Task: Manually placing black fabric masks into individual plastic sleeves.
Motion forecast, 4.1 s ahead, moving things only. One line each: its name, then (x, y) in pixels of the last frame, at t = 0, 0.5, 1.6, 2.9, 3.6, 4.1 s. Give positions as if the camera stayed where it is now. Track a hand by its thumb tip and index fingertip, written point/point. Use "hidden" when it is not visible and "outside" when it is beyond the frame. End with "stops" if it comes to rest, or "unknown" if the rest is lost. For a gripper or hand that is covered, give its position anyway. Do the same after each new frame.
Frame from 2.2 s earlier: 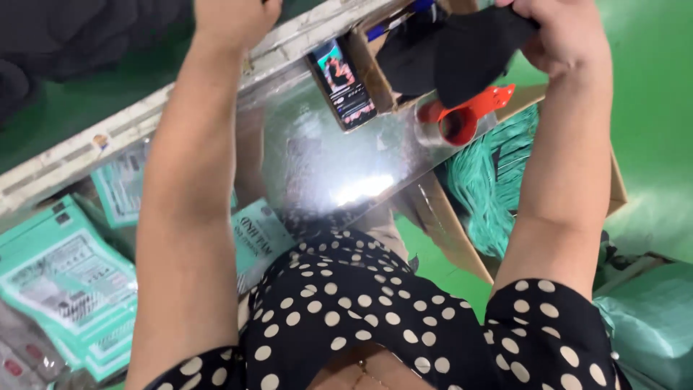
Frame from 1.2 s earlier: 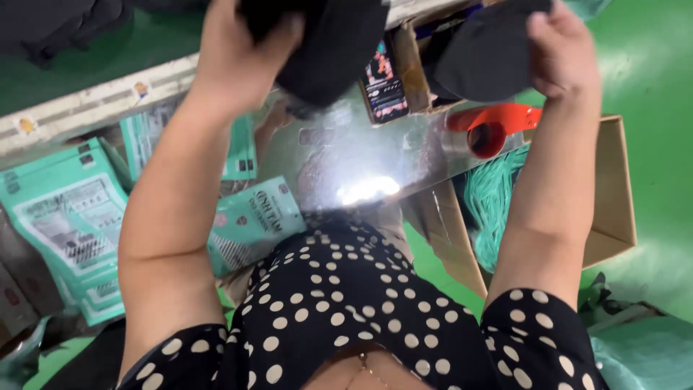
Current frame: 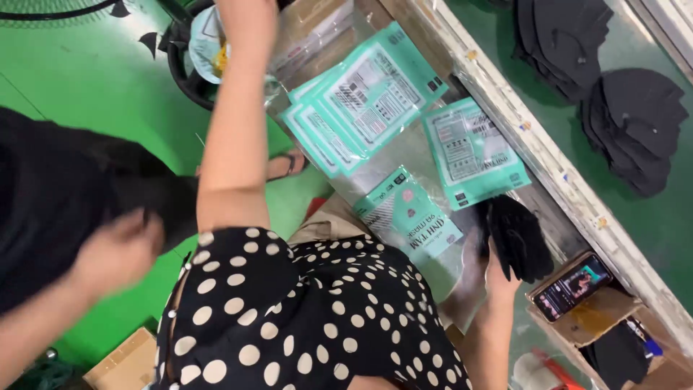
stack of black fabric masks: (520, 238) (537, 242) (499, 252) (509, 243) (470, 217) (484, 244)
teal printed plastic sleeve: (474, 149) (474, 149) (474, 149) (465, 181) (471, 216) (471, 241)
right hand: (491, 237)/(501, 229) (509, 241)/(519, 234) (484, 262)/(509, 244) (487, 228)/(500, 217) (476, 242)/(483, 234) (491, 246)/(501, 238)

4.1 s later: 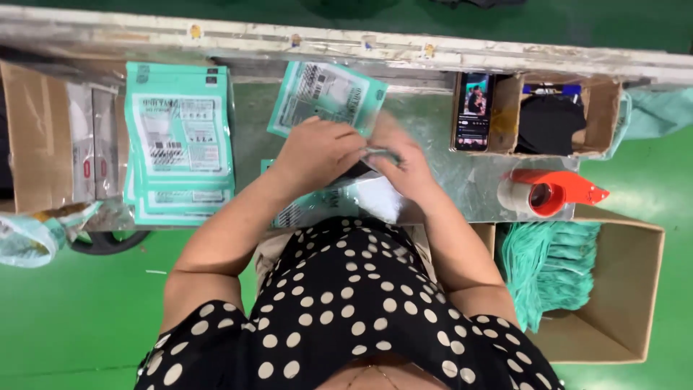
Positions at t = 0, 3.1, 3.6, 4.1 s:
teal printed plastic sleeve: (328, 100) hidden (567, 42) (207, 73)
stack of black fabric masks: hidden outside outside (39, 258)
left hand: (362, 156)/(359, 150) outside outside (84, 263)/(37, 260)
right hand: (372, 161)/(371, 148) (486, 61)/(490, 50) (568, 80)/(576, 62) (230, 141)/(211, 129)

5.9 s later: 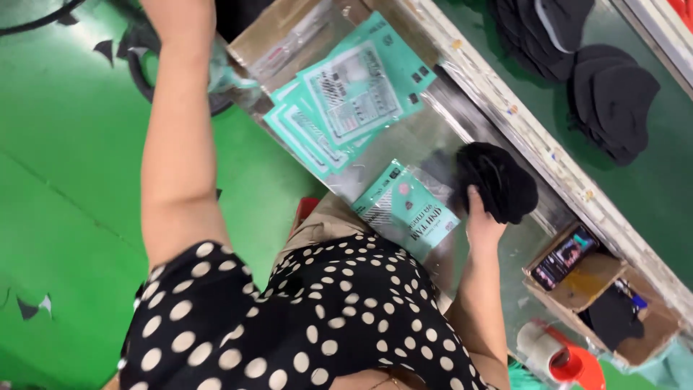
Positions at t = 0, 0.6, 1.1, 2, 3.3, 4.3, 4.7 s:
teal printed plastic sleeve: (363, 87) (352, 101) (349, 103) (433, 206) (447, 229) outside outside
stack of black fabric masks: (496, 182) (477, 201) (468, 187) (479, 208) (442, 232) outside outside
stack of black fabric masks: (613, 103) (613, 103) (613, 103) (613, 103) (613, 103) outside (555, 233)
right hand: (466, 190)/(482, 177) (465, 211)/(524, 202) (460, 205)/(539, 219) (461, 222)/(470, 210) (496, 236)/(498, 234) (597, 302)/(649, 327) (490, 235)/(545, 227)

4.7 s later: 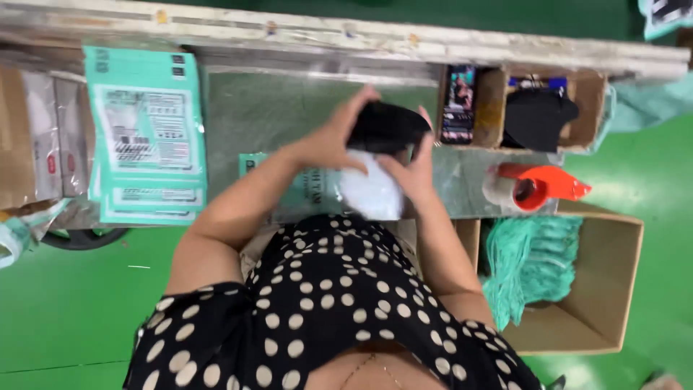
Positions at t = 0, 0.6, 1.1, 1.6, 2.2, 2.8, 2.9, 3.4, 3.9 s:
stack of black fabric masks: (388, 128) (362, 155) (384, 129) (401, 127) (352, 148) (371, 147) (368, 144) (325, 174) (353, 179)
teal printed plastic sleeve: (146, 117) (148, 129) (147, 120) (148, 123) (278, 126) (320, 185) (319, 178) (323, 170) (357, 178)
left hand: (366, 173)/(370, 92) (187, 93)/(175, 78) (168, 87)/(150, 78) (166, 92)/(147, 86) (284, 160)/(290, 156) (333, 142)/(331, 124) (322, 128)/(323, 126) (355, 138)/(348, 133) (379, 150)/(374, 144)
right hand: (378, 157)/(415, 115) (371, 162)/(364, 146) (370, 151)/(376, 141) (384, 150)/(391, 136) (350, 179)/(344, 165) (376, 169)/(373, 155) (375, 166)/(370, 162) (371, 180)/(374, 176) (391, 162)/(395, 163)

